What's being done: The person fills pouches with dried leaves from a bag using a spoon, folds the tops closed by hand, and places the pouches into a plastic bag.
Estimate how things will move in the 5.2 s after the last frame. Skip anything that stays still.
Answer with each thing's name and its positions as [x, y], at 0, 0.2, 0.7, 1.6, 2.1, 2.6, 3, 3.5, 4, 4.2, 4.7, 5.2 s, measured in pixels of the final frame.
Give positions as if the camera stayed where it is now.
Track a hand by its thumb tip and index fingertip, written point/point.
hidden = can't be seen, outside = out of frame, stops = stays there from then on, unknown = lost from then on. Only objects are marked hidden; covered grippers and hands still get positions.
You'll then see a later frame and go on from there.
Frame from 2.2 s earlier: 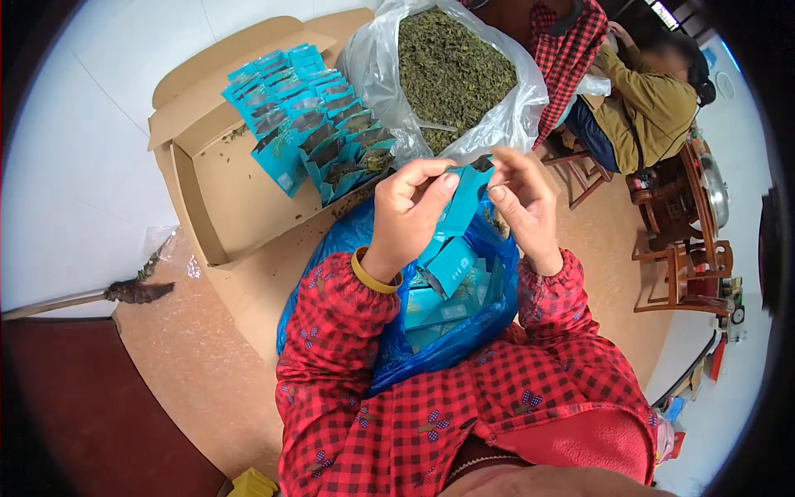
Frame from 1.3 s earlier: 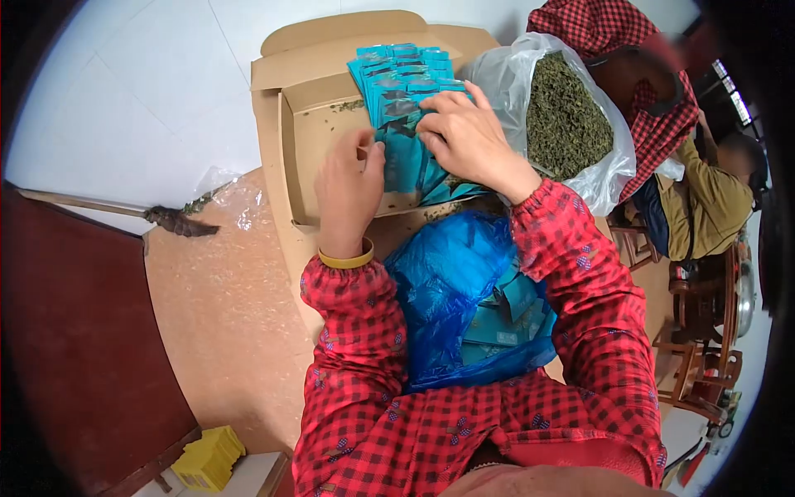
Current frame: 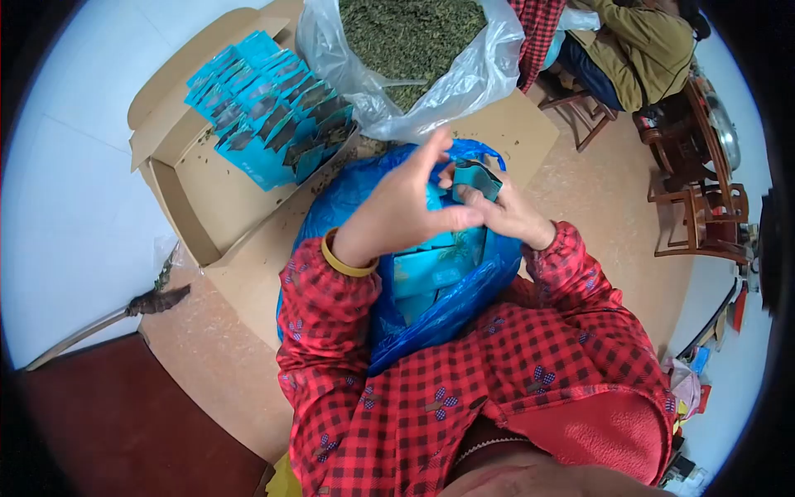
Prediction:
teal pouch: [475, 181] [459, 178] [454, 172] [407, 141] [411, 135] [400, 134] [402, 128] stops
clear plastic spoon: [400, 83] [400, 83] [400, 83] [400, 83] [393, 73] [408, 73] [414, 53] [436, 91] [433, 89] [431, 83] [405, 74] [436, 72]
left hand: [467, 208]/[453, 138] [483, 203]/[455, 134] [456, 184]/[444, 136] [427, 144]/[391, 102] [432, 148]/[391, 111] [430, 143]/[375, 108] stops
right hand: [460, 208]/[448, 177] [439, 199]/[435, 162] [469, 188]/[470, 164] [406, 95]/[403, 86] [411, 77]/[410, 71] [420, 73]/[418, 70] [432, 56]/[431, 52] [469, 90]/[461, 83] [474, 98]/[450, 89] [472, 89]/[456, 80] [418, 69]/[419, 68] [460, 76]/[454, 69]

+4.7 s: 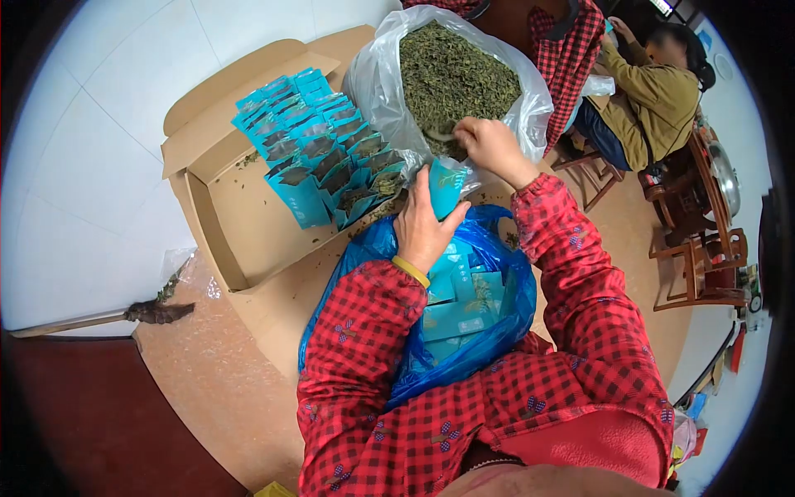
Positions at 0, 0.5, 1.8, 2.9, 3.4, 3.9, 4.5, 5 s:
clear plastic spoon: [446, 135] [478, 139] [469, 142] [478, 161] [479, 165] [462, 148] [480, 135] [478, 171]
right hand: [460, 133]/[459, 131] [500, 146]/[496, 138] [481, 139]/[480, 140] [514, 171]/[505, 162] [517, 177]/[503, 169] [472, 140]/[474, 142] [500, 137]/[499, 132] [514, 177]/[501, 166]

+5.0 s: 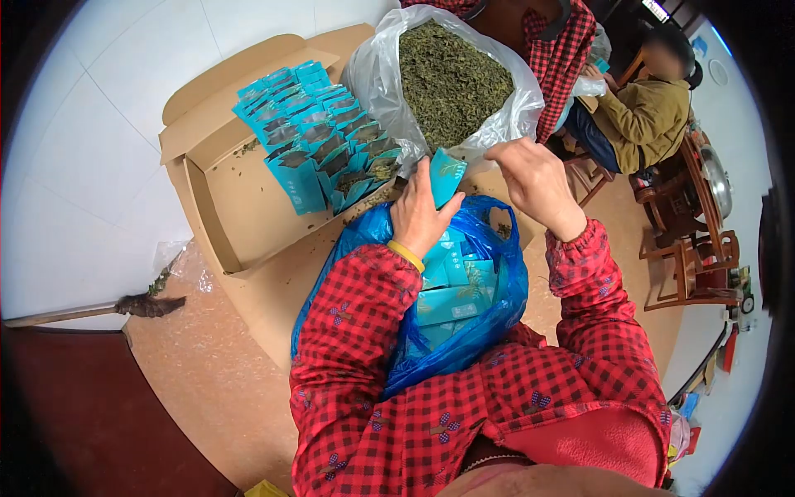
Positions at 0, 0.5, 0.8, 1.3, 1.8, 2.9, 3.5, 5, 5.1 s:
teal pouch: [445, 176] [450, 190] [449, 188] [446, 185] [443, 183] [444, 181] [445, 182] [448, 197] [448, 196]
clear plastic spoon: [472, 158] [461, 187] [475, 156] [454, 132] [457, 127] [474, 145] [437, 128] [462, 111] [440, 131]
left hand: [459, 196]/[422, 156] [464, 201]/[434, 156] [463, 197]/[433, 154] [462, 196]/[431, 154] [459, 193]/[427, 155] [460, 195]/[426, 156] [460, 194]/[427, 155] [456, 208]/[439, 162] [457, 207]/[440, 162]
right hand: [507, 164]/[495, 153] [498, 202]/[479, 191] [511, 168]/[500, 158] [463, 123]/[465, 124] [470, 118]/[471, 120] [508, 161]/[501, 151] [445, 116]/[449, 122] [490, 129]/[484, 115] [476, 138]/[469, 124]

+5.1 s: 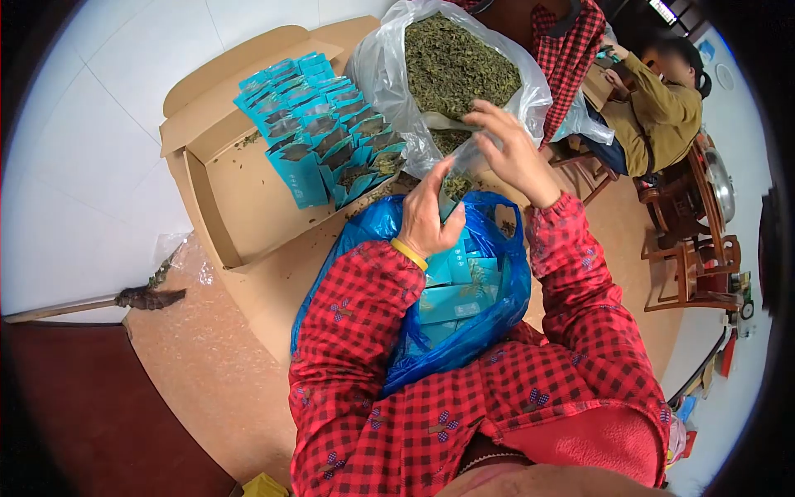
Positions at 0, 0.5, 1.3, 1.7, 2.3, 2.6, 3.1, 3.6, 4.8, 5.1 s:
teal pouch: [453, 193] [460, 196] [476, 183] [456, 191] [415, 204] [415, 226] [451, 264] [520, 322] [519, 305] [437, 206]
blue plastic bag of pouches: [429, 288] [429, 288] [429, 288] [429, 288] [429, 288] [429, 288] [426, 302] [437, 300] [426, 294] [436, 313]
left hand: [462, 204]/[446, 158] [468, 204]/[461, 176] [460, 233]/[453, 231] [446, 203]/[439, 188] [434, 213]/[431, 203] [435, 231]/[431, 219] [468, 267]/[469, 247] [514, 328]/[520, 300] [510, 318]/[514, 282] [448, 222]/[433, 195]
right hand: [482, 134]/[476, 119] [483, 206]/[475, 192] [488, 190]/[491, 178] [472, 202]/[468, 191] [523, 207]/[540, 192] [436, 201]/[451, 175] [432, 213]/[450, 178] [442, 245]/[431, 207] [462, 228]/[460, 196] [415, 202]/[412, 175]

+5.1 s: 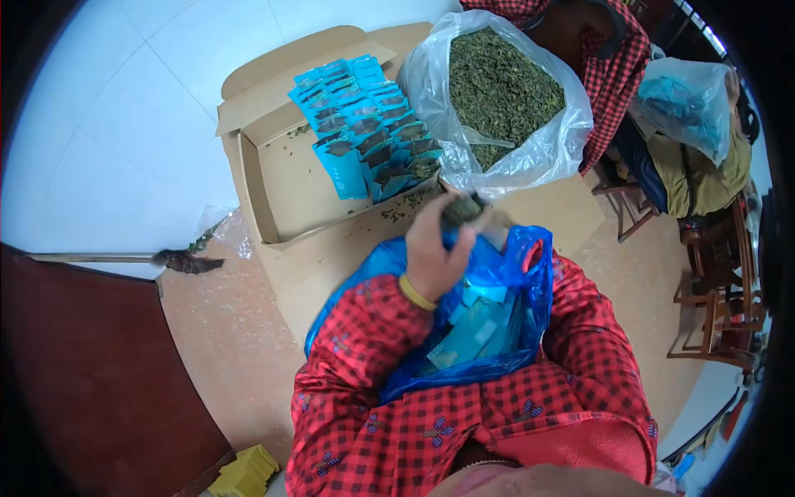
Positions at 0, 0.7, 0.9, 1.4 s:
teal pouch: [462, 214] [446, 205] [446, 205] [451, 212]
left hand: [471, 231]/[460, 203] [445, 217]/[437, 205] [451, 218]/[443, 203] [452, 218]/[445, 198]
right hand: [449, 209]/[450, 183] [465, 207]/[460, 197] [466, 213]/[457, 197] [467, 220]/[468, 203]

